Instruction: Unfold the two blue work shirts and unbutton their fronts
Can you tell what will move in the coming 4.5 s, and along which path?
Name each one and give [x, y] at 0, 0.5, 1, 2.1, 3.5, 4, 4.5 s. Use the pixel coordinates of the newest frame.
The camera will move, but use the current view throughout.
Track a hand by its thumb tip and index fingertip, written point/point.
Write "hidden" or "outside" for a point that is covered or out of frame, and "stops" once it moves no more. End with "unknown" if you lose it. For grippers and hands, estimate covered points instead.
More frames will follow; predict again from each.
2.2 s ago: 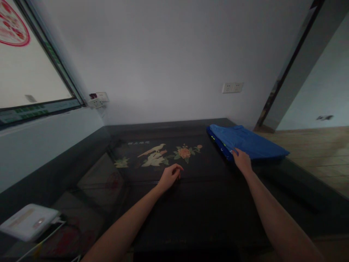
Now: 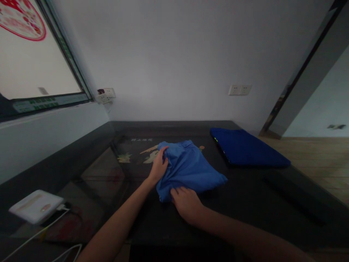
light blue work shirt with yellow stripes: [188, 170] [184, 150] [182, 153] [183, 170] [184, 176] [186, 169] [189, 178]
left hand: [166, 158]/[168, 147] [167, 165]/[175, 161] [169, 161]/[170, 154] [179, 167]/[177, 158] [168, 162]/[170, 156] [150, 150]/[151, 150] [128, 174]/[125, 173]
right hand: [174, 198]/[172, 195] [168, 166]/[167, 165] unknown

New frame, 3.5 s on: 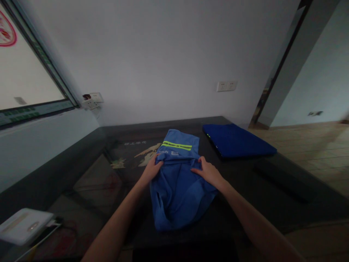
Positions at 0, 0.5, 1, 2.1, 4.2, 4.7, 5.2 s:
light blue work shirt with yellow stripes: [179, 175] [181, 168] [183, 176] [184, 186] [182, 181] stops
left hand: [163, 163]/[164, 156] [144, 153]/[145, 153] [122, 179]/[119, 179] [172, 161]/[173, 150] [118, 151]/[117, 150] [159, 159]/[163, 157] [165, 160]/[167, 157]
right hand: [192, 170]/[197, 164] [212, 156]/[212, 160] [245, 159]/[243, 163] [195, 155]/[195, 149] [221, 142]/[221, 140] [216, 140]/[218, 133] [193, 158]/[191, 157]

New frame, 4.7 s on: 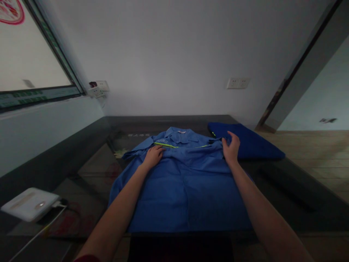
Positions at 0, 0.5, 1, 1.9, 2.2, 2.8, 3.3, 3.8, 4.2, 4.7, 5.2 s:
light blue work shirt with yellow stripes: [183, 177] [183, 177] [183, 177] [184, 179] [184, 179] [184, 180] [183, 182] stops
left hand: [162, 153]/[166, 151] [168, 154]/[171, 152] [174, 157]/[177, 155] [175, 152]/[175, 152] [181, 163]/[175, 167] [175, 153]/[175, 149] [180, 149]/[179, 149] [177, 153]/[177, 151] [178, 153]/[178, 152] [180, 155]/[178, 156] [179, 152]/[178, 156]
right hand: [223, 139]/[226, 132] [196, 155]/[195, 154] [200, 150]/[194, 147] [198, 151]/[193, 148] [196, 155]/[191, 156] [192, 161]/[191, 166] [187, 160]/[184, 164] [180, 150]/[182, 151] stops

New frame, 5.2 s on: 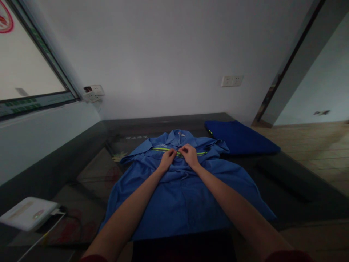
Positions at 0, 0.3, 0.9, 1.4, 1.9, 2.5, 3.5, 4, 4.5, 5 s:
left hand: [176, 152]/[176, 156] [176, 152]/[175, 156] [177, 154]/[176, 157] [177, 154]/[177, 156] [174, 151]/[175, 154] [174, 149]/[179, 150] [168, 154]/[169, 149] [171, 156]/[170, 158] [174, 149]/[174, 149] [176, 151]/[176, 150]
right hand: [179, 149]/[180, 152] [179, 150]/[177, 152] [180, 151]/[179, 152] [180, 150]/[178, 152] [179, 153]/[173, 149] [183, 150]/[180, 150] [182, 151]/[180, 141] [176, 160]/[173, 160] [177, 150]/[175, 150] [178, 150]/[178, 152]

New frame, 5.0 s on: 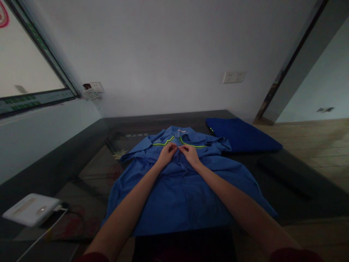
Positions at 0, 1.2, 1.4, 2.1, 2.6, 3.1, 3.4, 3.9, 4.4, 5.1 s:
left hand: [177, 149]/[177, 148] [175, 148]/[174, 153] [179, 151]/[175, 156] [177, 151]/[177, 156] [178, 152]/[178, 156] [178, 151]/[179, 154] [176, 150]/[178, 152] [177, 151]/[178, 153] [176, 151]/[177, 152] [175, 151]/[177, 147]
right hand: [178, 147]/[178, 150] [179, 147]/[180, 150] [180, 148]/[180, 151] [179, 148]/[180, 150] [180, 148]/[179, 151] [180, 151]/[175, 151] [179, 149]/[178, 149] [179, 150]/[177, 152] [179, 151]/[177, 151] [190, 139]/[189, 143]

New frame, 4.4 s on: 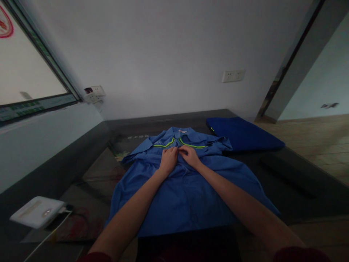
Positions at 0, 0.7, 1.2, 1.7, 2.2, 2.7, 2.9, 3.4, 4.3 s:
left hand: [177, 151]/[178, 153] [176, 152]/[177, 148] [171, 154]/[171, 146] [182, 158]/[181, 160] [179, 152]/[177, 153] [181, 156]/[177, 158] [181, 156]/[179, 160] [182, 156]/[179, 161] [184, 161]/[177, 165]
right hand: [180, 151]/[177, 151] [190, 139]/[190, 144] [191, 138]/[191, 141] [191, 138]/[191, 141] [183, 149]/[181, 150] [182, 156]/[180, 154] [180, 157]/[181, 155] [181, 156]/[184, 156] [182, 156]/[184, 157]

